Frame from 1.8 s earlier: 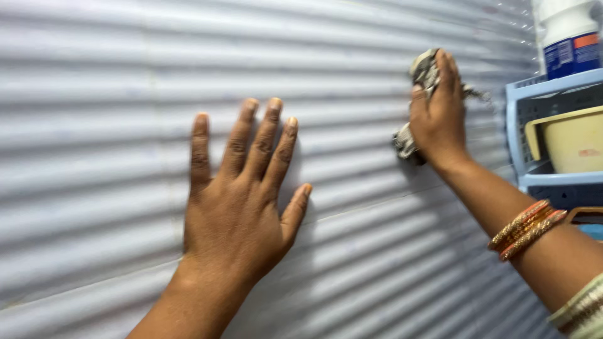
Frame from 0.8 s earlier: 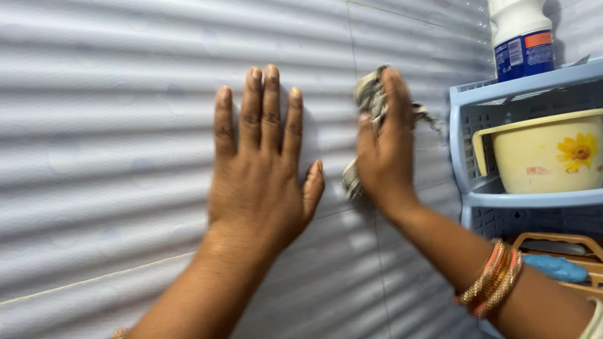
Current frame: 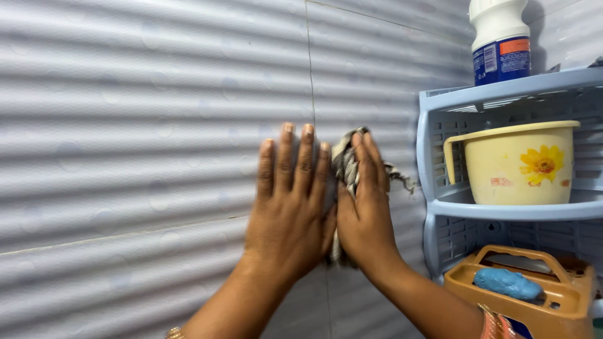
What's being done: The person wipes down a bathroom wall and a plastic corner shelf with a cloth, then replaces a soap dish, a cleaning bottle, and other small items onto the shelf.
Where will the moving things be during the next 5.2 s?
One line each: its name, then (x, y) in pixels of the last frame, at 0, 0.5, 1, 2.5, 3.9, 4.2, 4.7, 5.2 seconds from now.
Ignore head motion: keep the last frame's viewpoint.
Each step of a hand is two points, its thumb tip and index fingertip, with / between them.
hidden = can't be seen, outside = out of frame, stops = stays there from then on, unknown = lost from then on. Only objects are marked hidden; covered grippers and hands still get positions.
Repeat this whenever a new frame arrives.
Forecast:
grey checked cloth: (347, 174) (470, 112) (507, 99) (527, 39) outside outside outside outside
white cleaner bottle with red cap: (500, 38) (500, 38) (442, 92) outside outside outside outside outside
left hand: (336, 201)/(322, 142) (445, 152)/(423, 76) (435, 88)/(414, 87) outside outside outside outside outside
right hand: (346, 185)/(358, 138) (454, 129)/(457, 65) (487, 71)/(484, 35) outside outside outside outside outside

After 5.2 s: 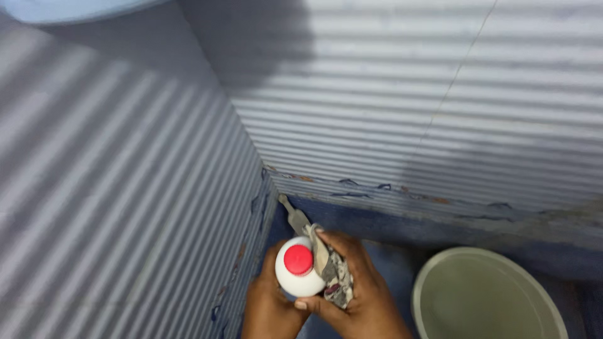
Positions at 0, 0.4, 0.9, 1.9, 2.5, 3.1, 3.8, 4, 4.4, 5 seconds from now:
grey checked cloth: (332, 271) (334, 268) (345, 273) (355, 277) (356, 276) (344, 273) (347, 249) (361, 236) (401, 179) hidden
white cleaner bottle with red cap: (300, 268) (316, 266) (335, 269) (348, 274) (349, 271) (341, 256) hidden hidden hidden hidden
left hand: (319, 286)/(297, 241) (322, 276)/(312, 252) (336, 281)/(333, 264) (348, 284)/(347, 269) (350, 281)/(345, 263) (338, 277)/(330, 258) (333, 252)/(328, 221) (344, 241)/(334, 203) (381, 192)/(355, 120) unknown
right hand: (300, 305)/(323, 237) (314, 283)/(328, 247) (333, 278)/(342, 260) (347, 279)/(353, 269) (351, 279)/(356, 267) (337, 274)/(342, 259) (337, 255)/(344, 223) (348, 243)/(356, 204) (374, 193)/(390, 117) unknown

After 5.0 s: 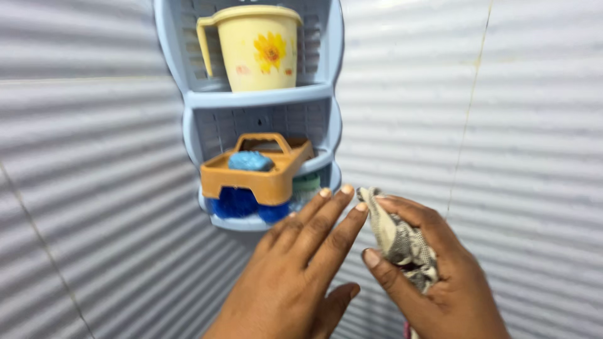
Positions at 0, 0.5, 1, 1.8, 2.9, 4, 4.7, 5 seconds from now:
grey checked cloth: (403, 245) (395, 72) outside outside outside (456, 287) outside outside
yellow plastic mug with flower: (258, 49) (258, 49) (258, 49) (237, 33) (245, 1) (375, 255) outside outside
left hand: (354, 294)/(358, 208) (256, 67)/(249, 14) (239, 22)/outside (211, 15)/outside outside unknown
right hand: (371, 256)/(381, 205) (351, 87)/(371, 41) (302, 10)/outside (253, 5)/outside outside (435, 286)/(437, 261) outside outside

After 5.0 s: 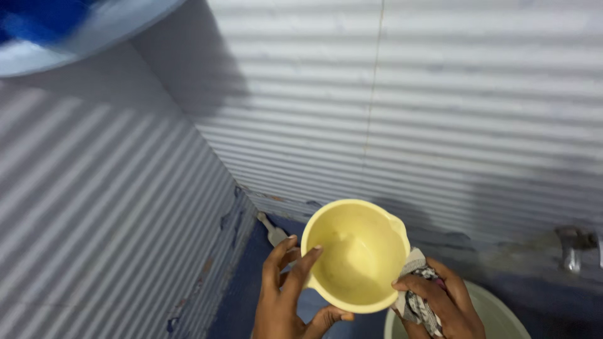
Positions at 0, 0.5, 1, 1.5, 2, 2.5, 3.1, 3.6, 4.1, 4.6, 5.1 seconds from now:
grey checked cloth: (417, 287) (372, 285) (354, 292) (363, 294) (365, 302) (363, 309) (350, 279) (340, 256) (333, 241) (225, 152) outside
yellow plastic mug with flower: (355, 255) (336, 236) (328, 264) (340, 273) (348, 279) stops
left hand: (350, 314)/(319, 249) (333, 281)/(327, 256) (329, 288)/(330, 275) (339, 286)/(344, 281) (339, 301)/(348, 290) (335, 309)/(345, 295) (338, 286)/(339, 264) (324, 275)/(323, 235) (300, 251)/(292, 220) (198, 158)/(183, 140) outside
right hand: (398, 303)/(399, 280) (363, 294)/(364, 277) (349, 295)/(351, 284) (359, 295)/(363, 287) (362, 306)/(365, 297) (360, 313)/(363, 302) (344, 282)/(348, 269) (330, 262)/(335, 237) (322, 251)/(311, 209) (215, 175)/(198, 131) (15, 39)/outside

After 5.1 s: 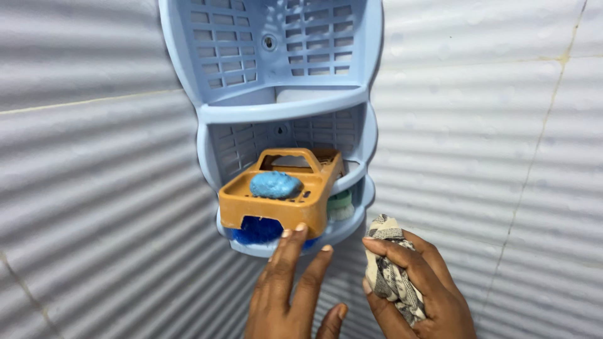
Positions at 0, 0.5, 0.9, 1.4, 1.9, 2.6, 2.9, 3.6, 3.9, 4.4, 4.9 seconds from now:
grey checked cloth: (394, 271) (361, 222) (351, 213) (359, 205) (400, 254) outside outside outside outside outside outside
orange soap dish with soaps: (281, 188) (281, 188) (284, 189) (284, 183) (300, 201) outside outside outside outside outside outside
left hand: (346, 303)/(325, 250) (264, 232)/(231, 193) (253, 212)/(236, 180) (257, 216)/(240, 186) (259, 258)/(236, 225) outside outside outside outside outside outside
right hand: (368, 286)/(370, 243) (341, 224)/(346, 193) (335, 200)/(338, 184) (336, 194)/(337, 181) (371, 241)/(368, 213) outside outside outside outside outside outside

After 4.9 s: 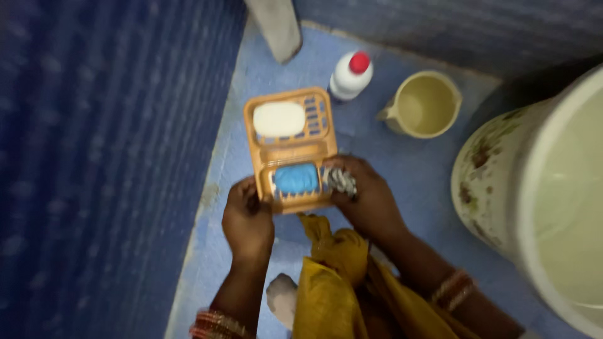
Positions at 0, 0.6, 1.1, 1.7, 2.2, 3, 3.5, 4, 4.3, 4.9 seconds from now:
grey checked cloth: (341, 182) (338, 166) (342, 169) (333, 180) hidden hidden hidden hidden hidden hidden
orange soap dish with soaps: (292, 151) (311, 143) (316, 143) (259, 129) hidden hidden hidden hidden hidden hidden
left hand: (268, 195)/(257, 180) (288, 171)/(283, 159) (291, 175)/(288, 156) (291, 176)/(266, 123) unknown
right hand: (335, 197)/(329, 166) (336, 174)/(334, 155) (339, 177)/(340, 158) (318, 195)/(322, 143) unknown

